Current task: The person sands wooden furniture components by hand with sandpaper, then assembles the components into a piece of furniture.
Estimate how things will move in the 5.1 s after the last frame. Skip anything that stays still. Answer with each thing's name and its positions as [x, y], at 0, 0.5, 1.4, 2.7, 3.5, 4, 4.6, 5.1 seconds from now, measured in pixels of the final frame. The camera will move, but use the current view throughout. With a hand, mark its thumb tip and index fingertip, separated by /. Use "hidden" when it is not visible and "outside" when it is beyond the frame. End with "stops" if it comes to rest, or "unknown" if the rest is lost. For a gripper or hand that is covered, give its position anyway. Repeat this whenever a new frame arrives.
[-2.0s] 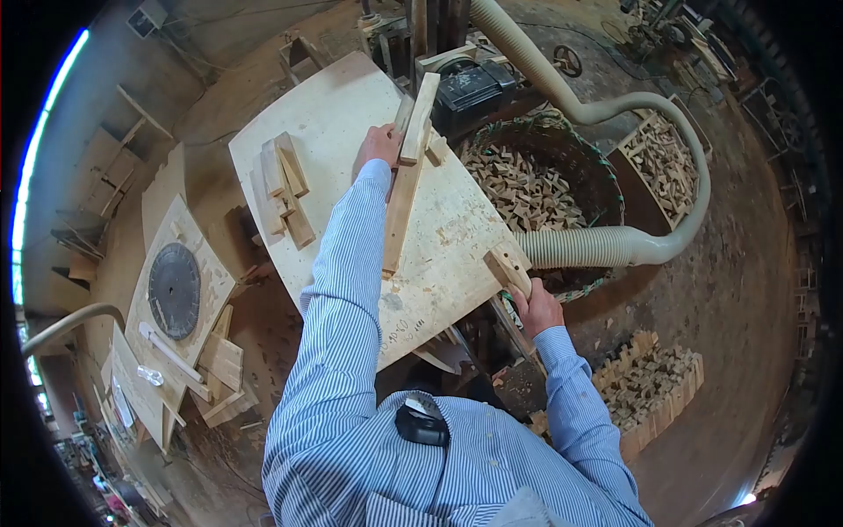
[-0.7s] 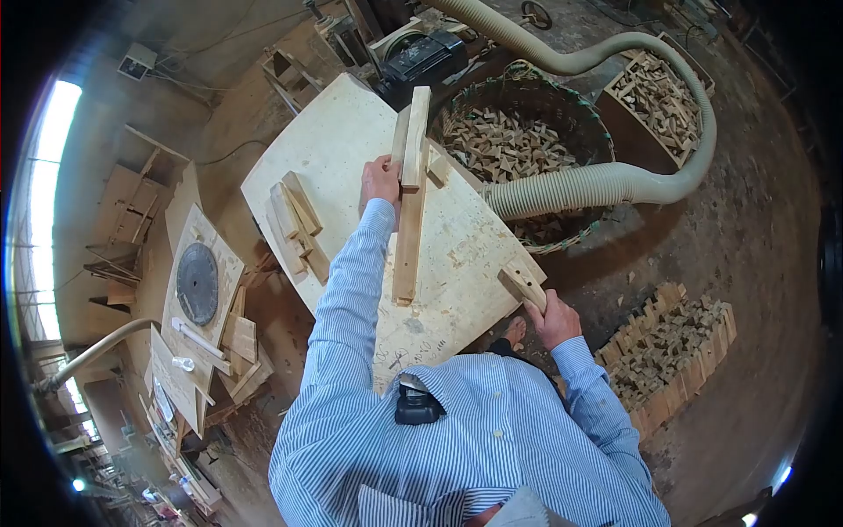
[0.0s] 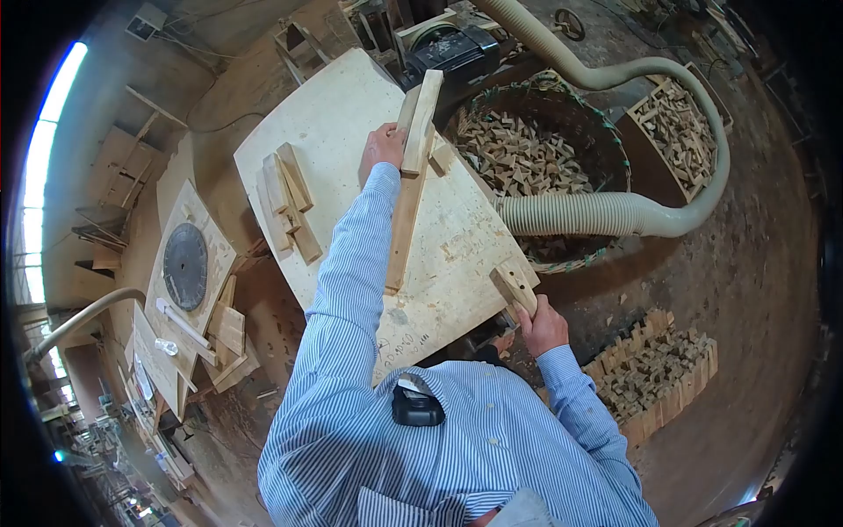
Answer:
plywood sliding saw table with fence and handle: [395, 217] [378, 184] [399, 217] [421, 250] [398, 195] [392, 185] [410, 213] [421, 238]
small wooden block: [406, 116] [385, 93] [404, 107] [431, 132] [402, 92] [394, 82] [415, 106] [432, 123]
left hand: [406, 129]/[398, 126] [384, 100]/[377, 99] [404, 117]/[395, 112] [425, 150]/[417, 147] [398, 103]/[393, 105] [392, 92]/[387, 94] [412, 117]/[405, 115] [431, 136]/[421, 125]
right hand: [520, 307]/[536, 306] [496, 261]/[516, 263] [520, 290]/[537, 292] [538, 340]/[553, 336] [513, 288]/[531, 288] [504, 264]/[523, 269] [525, 303]/[542, 305] [542, 329]/[557, 330]

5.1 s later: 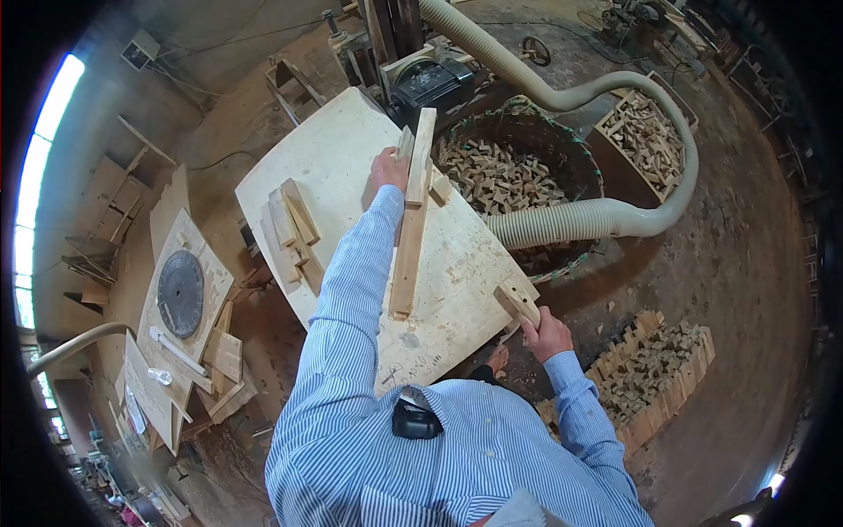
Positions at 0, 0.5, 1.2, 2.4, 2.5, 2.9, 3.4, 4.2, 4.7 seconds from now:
plywood sliding saw table with fence and handle: [399, 244] [403, 248] [409, 255] [365, 185] [364, 183] [364, 196] [383, 228] [407, 241] [397, 222]
small wooden block: [404, 145] [412, 150] [410, 153] [370, 112] [370, 109] [377, 118] [388, 128] [408, 147] [399, 135]
left hand: [404, 156]/[395, 148] [408, 165]/[399, 158] [407, 163]/[403, 164] [370, 114]/[367, 117] [369, 112]/[366, 116] [376, 122]/[373, 123] [386, 139]/[382, 129] [404, 150]/[402, 152] [394, 140]/[393, 142]

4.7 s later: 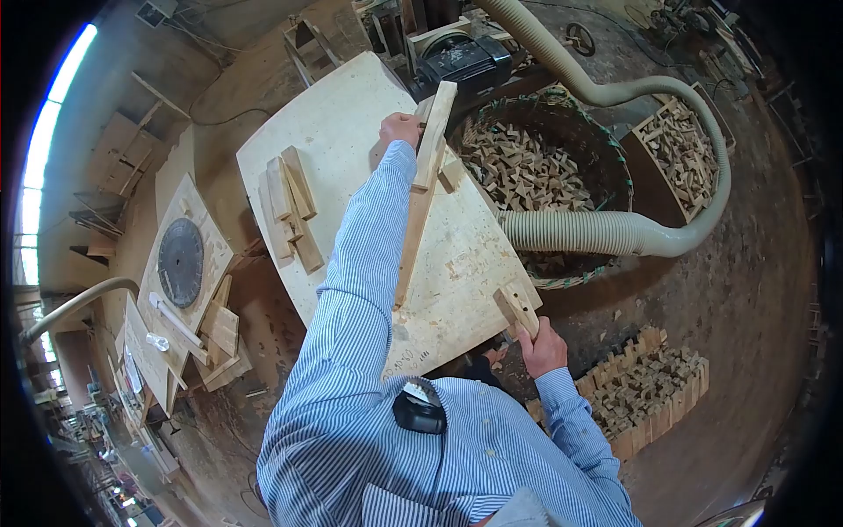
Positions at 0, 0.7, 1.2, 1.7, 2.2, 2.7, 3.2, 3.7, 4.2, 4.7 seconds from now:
plywood sliding saw table with fence and handle: [410, 219] [379, 174] [375, 180] [376, 222] [434, 267] [477, 287] [485, 285] [485, 285] [485, 285] [474, 284]
small wooden block: [423, 113] [398, 84] [401, 87] [411, 120] [412, 151] [526, 320] [613, 329] hidden hidden hidden
left hand: [417, 119]/[415, 120] [394, 84]/[394, 88] [397, 87]/[397, 92] [406, 123]/[401, 118] [417, 159]/[405, 144] [520, 331]/[532, 305] [525, 352]/[529, 322] [494, 354]/[489, 324] stops
right hand: [521, 328]/[536, 327] [494, 272]/[512, 275] [496, 274]/[514, 278] [519, 319]/[535, 320] [534, 339]/[548, 339] [551, 362]/[567, 331] [614, 336]/[611, 331] [659, 296]/[650, 304] [613, 315]/[606, 309] [540, 375]/[551, 346]

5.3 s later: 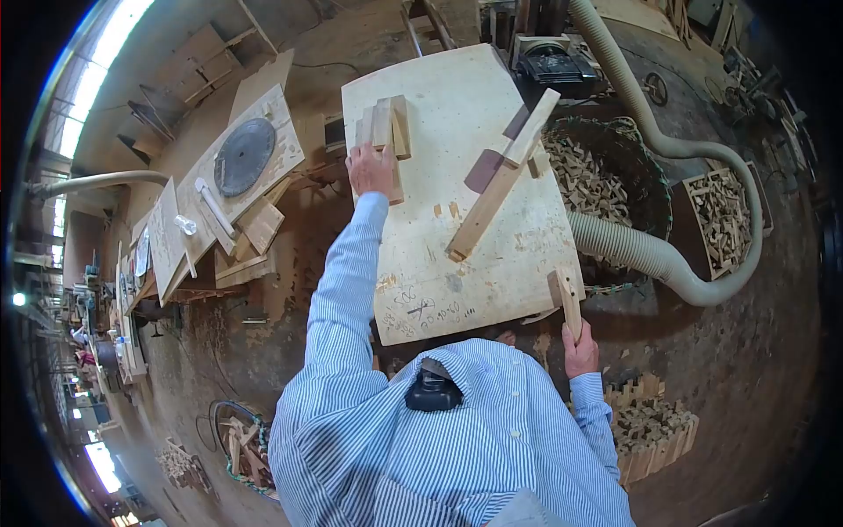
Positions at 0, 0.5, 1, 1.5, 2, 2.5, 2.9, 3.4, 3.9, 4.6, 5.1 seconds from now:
plywood sliding saw table with fence and handle: [458, 198] [456, 191] [478, 188] [493, 186] [506, 172] [482, 127] [472, 121] [473, 125] [481, 168] [481, 196] [483, 182]
short wooden slat: [381, 128] [472, 125] [509, 123] [507, 122] [501, 112] [494, 90] [494, 83] [491, 84] [495, 103] [503, 122] [505, 118]
left hand: [388, 146]/[370, 143] [470, 140]/[459, 135] [514, 131]/[499, 126] [515, 129]/[507, 121] [510, 115]/[502, 109] [496, 87]/[490, 82] [495, 79]/[490, 75] [491, 80]/[486, 79] [500, 110]/[495, 100] [504, 128]/[499, 128] [505, 118]/[501, 120]
right hand: [567, 327]/[578, 317] [567, 327]/[580, 317] [567, 327]/[579, 316] [567, 327]/[578, 316] [564, 318]/[576, 307] [554, 269]/[568, 259] [552, 251]/[567, 244] [552, 249]/[563, 247] [557, 304]/[570, 297] [556, 334]/[567, 325] [553, 335]/[568, 324]

